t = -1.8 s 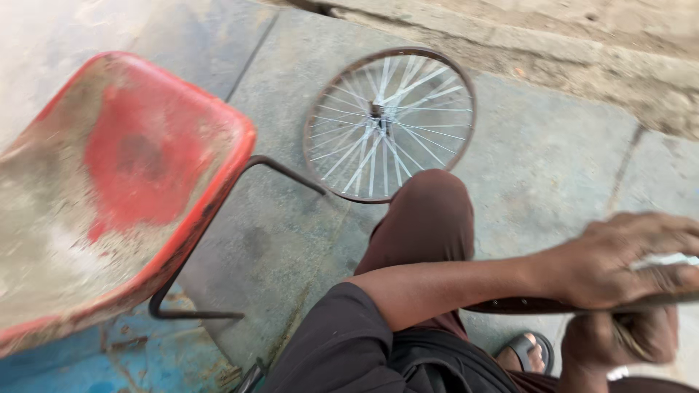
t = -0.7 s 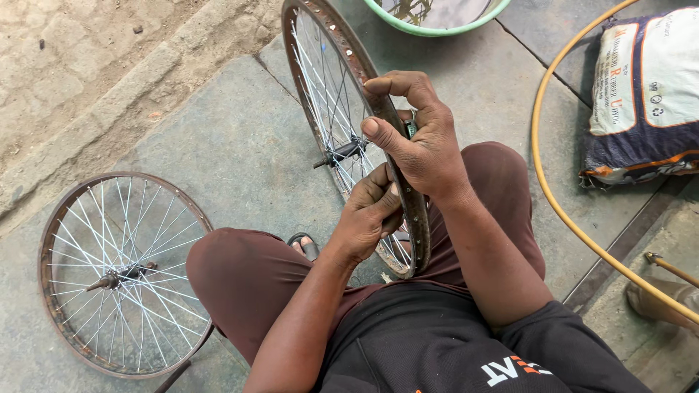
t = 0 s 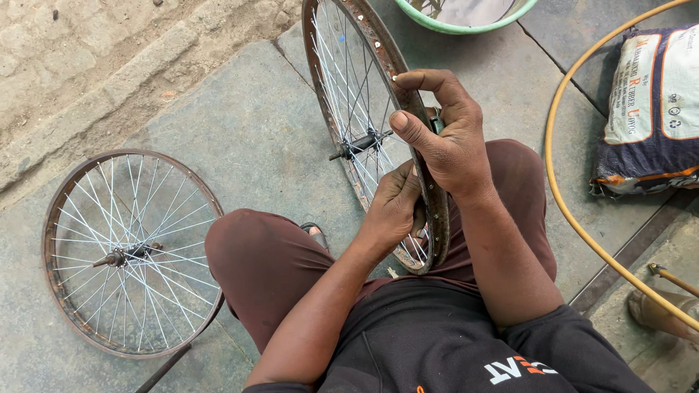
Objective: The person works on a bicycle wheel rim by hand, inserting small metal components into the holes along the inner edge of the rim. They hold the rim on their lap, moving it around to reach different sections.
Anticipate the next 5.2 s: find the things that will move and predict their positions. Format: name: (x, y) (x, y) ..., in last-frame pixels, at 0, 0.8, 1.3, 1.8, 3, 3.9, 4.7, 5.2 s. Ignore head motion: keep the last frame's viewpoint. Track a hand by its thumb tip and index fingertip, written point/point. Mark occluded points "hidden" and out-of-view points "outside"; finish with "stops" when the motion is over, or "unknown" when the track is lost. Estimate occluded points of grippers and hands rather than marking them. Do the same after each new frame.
rusty spoked bicycle wheel: (369, 140) (372, 139) (377, 141) (381, 146) (363, 156) (362, 156) (364, 156) (351, 153)
left hand: (423, 168)/(439, 181) (423, 172)/(435, 183) (426, 171)/(437, 189) (423, 178)/(434, 180) (363, 156)/(354, 140) (355, 157)/(343, 138) (371, 175)/(349, 144) (352, 170)/(335, 138)
right hand: (392, 119)/(405, 83) (394, 118)/(405, 86) (397, 126)/(409, 93) (402, 124)/(412, 93) (357, 183)/(366, 183) (360, 182)/(340, 186) (369, 178)/(365, 161) (354, 198)/(342, 187)

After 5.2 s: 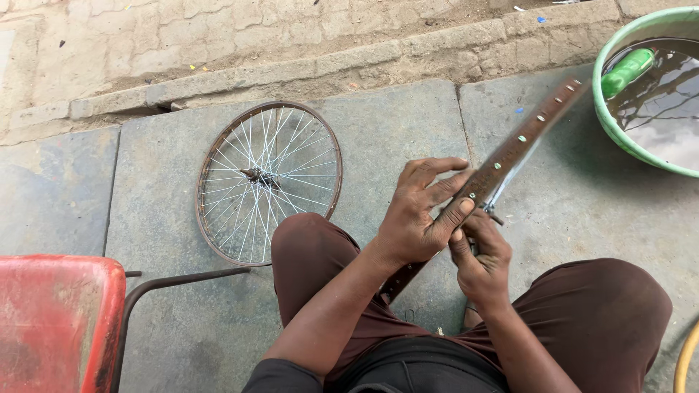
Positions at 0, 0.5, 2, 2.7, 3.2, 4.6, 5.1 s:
rusty spoked bicycle wheel: (478, 196) (511, 221) (499, 207) (496, 210) (493, 214) (518, 214) (507, 208)
left hand: (473, 208)/(475, 176) (498, 239)/(497, 223) (464, 196)/(469, 189) (468, 191)/(476, 180) (464, 196)/(474, 183) (495, 253)/(498, 210) (504, 252)/(495, 210)
right hand: (452, 235)/(448, 220) (485, 246)/(468, 238) (475, 229)/(456, 225) (440, 234)/(431, 235) (439, 234)/(429, 239) (499, 221)/(520, 216) (498, 212)/(511, 217)

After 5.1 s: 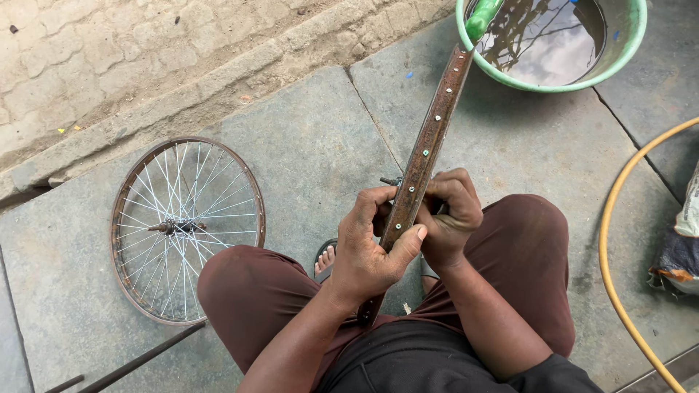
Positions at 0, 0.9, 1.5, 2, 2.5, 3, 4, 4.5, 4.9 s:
rusty spoked bicycle wheel: (413, 186) (413, 187) (404, 182) (402, 188) (400, 194) (419, 174) (429, 162) stops
left hand: (421, 231)/(400, 194) (400, 217)/(395, 186) (357, 200)/(372, 175) (367, 203)/(377, 177) (369, 202)/(374, 179) (423, 239)/(395, 175) (421, 239)/(402, 170) (417, 232)/(395, 164) (418, 235)/(397, 166)
right hand: (409, 190)/(421, 191) (411, 197)/(420, 193) (384, 214)/(373, 196) (389, 211)/(372, 202) (392, 214)/(380, 200) (421, 180)/(415, 174) (411, 193)/(395, 187) (402, 187)/(383, 181) (402, 195)/(387, 180)

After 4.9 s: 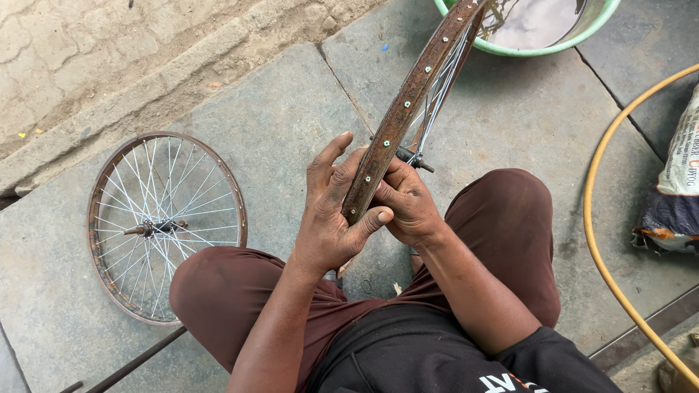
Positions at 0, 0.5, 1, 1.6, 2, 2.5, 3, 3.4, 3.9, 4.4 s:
rusty spoked bicycle wheel: (400, 148) (402, 149) (407, 134) (401, 139) (396, 141) (393, 146) (386, 154) (390, 158) (392, 151) (386, 151)
left hand: (394, 222)/(368, 152) (395, 223)/(370, 151) (390, 216)/(371, 157) (398, 226)/(371, 149) (396, 226)/(366, 148) (397, 223)/(364, 146) (396, 228)/(358, 143) (405, 228)/(367, 152) (413, 226)/(386, 152) (409, 214)/(378, 137)
right hand: (377, 181)/(362, 166) (380, 177)/(362, 171) (397, 148)/(389, 144) (386, 178)/(376, 162) (382, 173)/(367, 168) (379, 182)/(375, 155) (370, 201)/(366, 192) (367, 208)/(372, 196) (370, 204)/(386, 198) (373, 193)/(391, 189)

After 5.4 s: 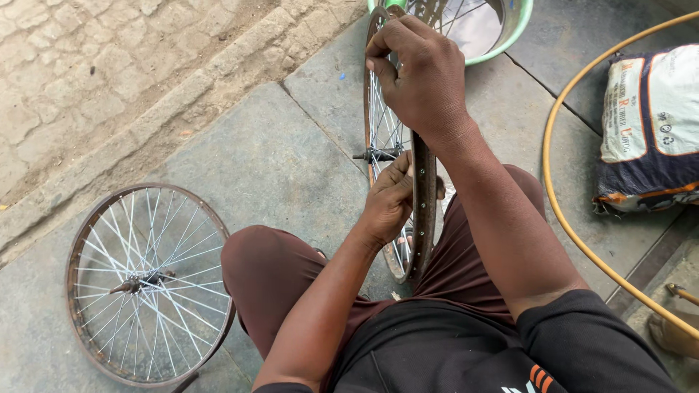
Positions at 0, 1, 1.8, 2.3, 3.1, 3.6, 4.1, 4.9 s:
rusty spoked bicycle wheel: (398, 155) (395, 148) (403, 155) (402, 158) (404, 158) (408, 154) (411, 146) (412, 146)
small metal spoke wrench: hidden hidden (421, 72) (425, 74) (435, 64) hidden hidden (449, 44)
left hand: (416, 164)/(430, 162) (419, 155)/(432, 151) (447, 214)/(456, 203) (457, 203)/(474, 190) (459, 196)/(474, 194) (459, 201)/(456, 193) (458, 210)/(467, 200) (457, 209)/(467, 204)
right hand: (369, 56)/(377, 53) (365, 53)/(376, 51) (389, 76)/(397, 65) (386, 84)/(398, 70) (401, 75)/(412, 64) unknown

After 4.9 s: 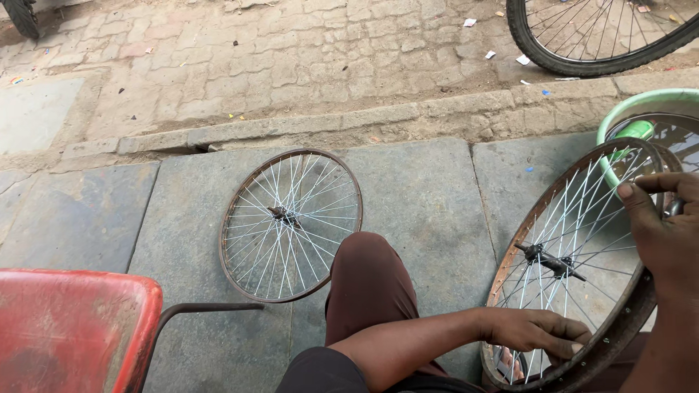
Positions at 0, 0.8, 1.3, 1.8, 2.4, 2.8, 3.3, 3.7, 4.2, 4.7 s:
rusty spoked bicycle wheel: (568, 265) (561, 267) (563, 264) (555, 257) (491, 236) (490, 240) (485, 241) (485, 241) (484, 242) (479, 247)
small metal spoke wrench: (675, 205) (671, 207) hidden hidden (499, 241) (498, 243) (491, 248) hidden hidden hidden
left hand: (573, 354)/(588, 359) (579, 346)/(591, 355) (585, 342)/(591, 354) (548, 324)/(545, 314) (480, 203)/(485, 194) (482, 213)/(488, 201) (475, 208)/(475, 194) (474, 207)/(474, 192) (476, 208)/(479, 197) (481, 207)/(489, 207)
right hand: (620, 188)/(639, 193) (625, 191)/(640, 196) (625, 189)/(629, 196) (620, 191)/(616, 199) (479, 224)/(489, 212) (478, 218)/(484, 226) (466, 230)/(474, 232) (459, 236)/(450, 238) (454, 243)/(455, 238) (463, 241)/(467, 240)

